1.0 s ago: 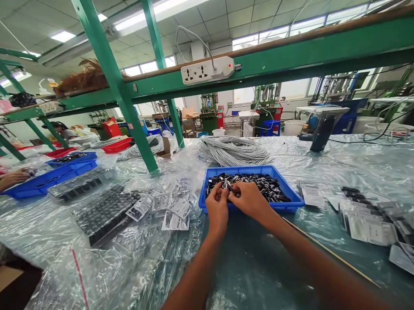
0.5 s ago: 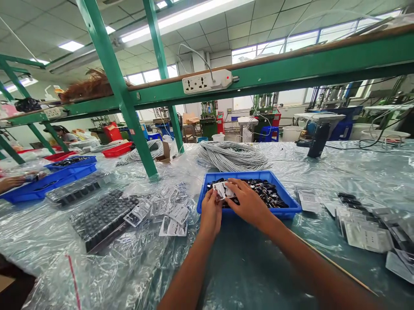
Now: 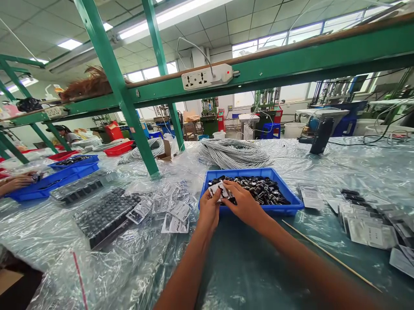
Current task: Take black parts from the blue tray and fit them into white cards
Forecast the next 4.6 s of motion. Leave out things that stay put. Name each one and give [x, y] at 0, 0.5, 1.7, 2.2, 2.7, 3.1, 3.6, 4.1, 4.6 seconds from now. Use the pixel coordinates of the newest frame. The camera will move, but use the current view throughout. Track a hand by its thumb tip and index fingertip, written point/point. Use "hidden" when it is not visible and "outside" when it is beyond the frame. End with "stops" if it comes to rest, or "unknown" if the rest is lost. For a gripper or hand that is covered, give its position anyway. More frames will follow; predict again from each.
white blister card: [311, 198] [311, 198] [311, 198] [311, 198] [311, 198] [299, 188] [262, 241] [274, 267] outside
thin wooden stick: [331, 256] [331, 256] [331, 256] [331, 256] [331, 256] [331, 256] [335, 242] [338, 228] [342, 215]
left hand: [223, 189]/[221, 187] [211, 183]/[208, 183] [224, 193]/[220, 189] [222, 192]/[217, 189] [175, 182]/[160, 177] [191, 181]/[185, 174] [207, 185]/[205, 177] [258, 232]/[253, 223] outside/[323, 300]
right hand: [224, 198]/[220, 187] [237, 188]/[230, 179] [227, 194]/[223, 191] [221, 196]/[223, 195] [267, 169]/[265, 156] [300, 192]/[301, 180] [280, 258]/[251, 229] [286, 237]/[270, 213] [338, 233]/[339, 234]

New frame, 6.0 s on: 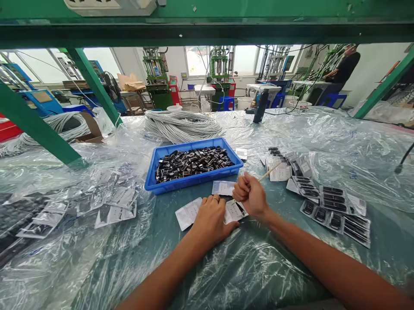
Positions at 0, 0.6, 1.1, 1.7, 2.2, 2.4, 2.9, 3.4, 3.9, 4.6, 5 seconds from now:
white blister card: [234, 211] [232, 214] [230, 215] [239, 212] [236, 215] [235, 214] [236, 198] [187, 169] [173, 166] [166, 169] [167, 169]
thin wooden stick: [267, 174] [248, 183] [242, 183] [266, 172] [253, 183] [251, 183] [262, 166] [256, 181] [246, 206] stops
left hand: [239, 225]/[226, 208] [240, 228]/[230, 209] [240, 226]/[230, 209] [243, 234]/[229, 208] [241, 227]/[233, 214] [241, 224]/[233, 216] [232, 214]/[228, 190] [191, 172]/[195, 165] [176, 168]/[175, 162] [171, 166]/[172, 168] [173, 171]/[171, 167]
right hand: [243, 170]/[249, 191] [228, 179]/[236, 198] [226, 180]/[234, 197] [242, 173]/[252, 190] [231, 180]/[238, 197] [232, 184]/[240, 200] [249, 181]/[260, 185] [195, 176]/[187, 168] [179, 165]/[176, 167] [180, 174]/[170, 169] [174, 178]/[169, 166]

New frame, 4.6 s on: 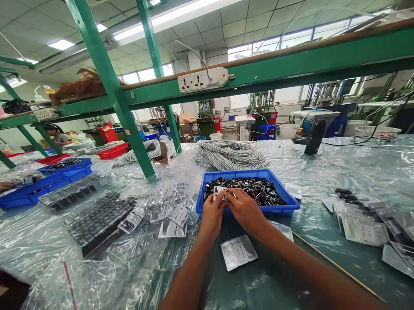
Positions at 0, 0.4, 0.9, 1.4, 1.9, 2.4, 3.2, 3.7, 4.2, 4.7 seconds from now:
white blister card: [239, 252] [239, 252] [239, 252] [239, 252] [239, 252] [239, 252] [272, 247] [288, 264] [283, 262] [288, 261]
white blister card: [282, 231] [282, 231] [282, 231] [282, 231] [282, 231] [282, 231] [263, 219] [279, 230] stops
thin wooden stick: [336, 263] [336, 263] [336, 263] [336, 263] [336, 263] [336, 263] [299, 207] [292, 206] [292, 214] [322, 222]
left hand: [224, 192]/[223, 193] [226, 196]/[222, 191] [225, 197]/[219, 194] [221, 193]/[220, 189] [225, 197]/[222, 193] [183, 186]/[174, 179] [278, 264]/[264, 236] [298, 290]/[280, 255] [296, 284]/[279, 258] [289, 280]/[274, 254]
right hand: [230, 200]/[220, 193] [225, 204]/[221, 191] [231, 199]/[225, 195] [228, 198]/[219, 187] [226, 201]/[220, 192] [258, 181]/[253, 175] [292, 200]/[284, 210] [280, 212]/[293, 235] [278, 227]/[291, 249] [289, 214]/[291, 233]

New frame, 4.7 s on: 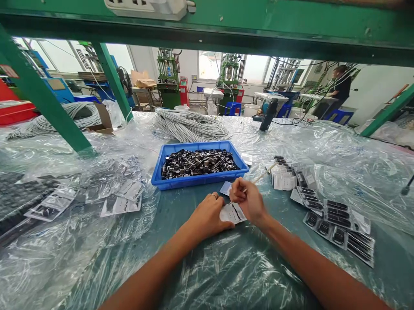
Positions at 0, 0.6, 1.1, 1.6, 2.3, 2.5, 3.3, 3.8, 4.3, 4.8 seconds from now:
white blister card: [233, 214] [228, 214] [228, 218] [233, 216] [230, 214] [227, 211] [203, 170] [186, 164] [188, 163] [182, 168]
thin wooden stick: [259, 178] [245, 179] [239, 186] [254, 183] [244, 183] [242, 185] [265, 203] stops
left hand: [232, 227]/[224, 211] [232, 224]/[227, 215] [233, 225]/[230, 220] [236, 229]/[230, 213] [235, 223]/[229, 212] [234, 223]/[228, 212] [202, 173]/[204, 169] [190, 168]/[187, 165] [178, 163]/[177, 163] [184, 166]/[186, 165]
right hand: [237, 178]/[238, 192] [227, 187]/[232, 201] [225, 202]/[235, 211] [232, 185]/[238, 200] [226, 190]/[230, 205] [226, 199]/[234, 211] [205, 178]/[200, 167] [190, 171]/[188, 172] [202, 161]/[199, 152] [188, 175]/[185, 164]

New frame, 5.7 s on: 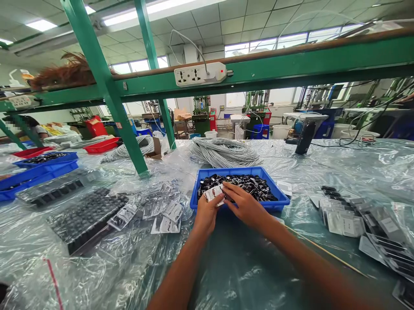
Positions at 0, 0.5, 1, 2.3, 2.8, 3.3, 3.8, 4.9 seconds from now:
white blister card: [215, 194] [215, 194] [178, 181] hidden hidden hidden hidden hidden
white blister card: [278, 220] [278, 220] [278, 220] [266, 234] [269, 235] [264, 237] [269, 244] [264, 237]
thin wooden stick: [322, 249] [322, 249] [322, 249] [281, 198] [294, 195] [277, 204] [266, 201] [281, 206]
left hand: [225, 193]/[220, 188] [224, 197]/[217, 191] [205, 186]/[205, 180] [272, 250]/[261, 230] [272, 254]/[257, 231] [266, 249]/[260, 239] [274, 253]/[264, 238] [274, 260]/[267, 238]
right hand: [226, 200]/[219, 189] [227, 201]/[222, 193] [294, 214]/[296, 216] [262, 195]/[270, 213] [268, 192]/[278, 211] [257, 199]/[265, 219] [252, 211]/[266, 225] [260, 204]/[269, 224]

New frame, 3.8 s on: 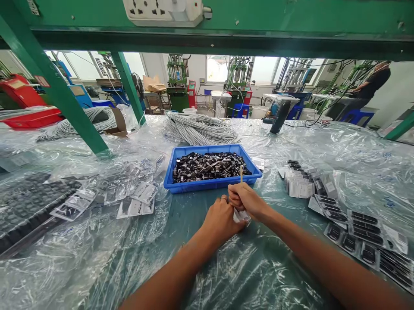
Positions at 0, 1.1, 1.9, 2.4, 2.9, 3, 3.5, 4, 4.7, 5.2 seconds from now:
white blister card: [241, 216] [236, 210] [232, 186] [187, 166] [188, 165] [186, 167] [186, 170] [183, 170] [155, 163] hidden
thin wooden stick: [241, 177] [255, 179] [290, 225] [290, 225] [290, 225] [290, 225] [290, 225] [290, 225] [290, 225] [271, 218]
left hand: [244, 221]/[237, 209] [244, 227]/[239, 210] [228, 184]/[227, 184] [194, 168]/[195, 168] [188, 163]/[192, 164] [193, 166]/[195, 164] [199, 171]/[196, 170] [194, 166]/[194, 164] [166, 166]/[158, 159] [174, 163]/[169, 151]
right hand: [227, 188]/[240, 199] [235, 180]/[242, 197] [243, 189]/[235, 179] [198, 172]/[192, 165] [201, 174]/[195, 165] [199, 175]/[192, 168] [201, 176]/[196, 173] [202, 173]/[194, 162] [210, 160]/[204, 149] [282, 221]/[276, 220]

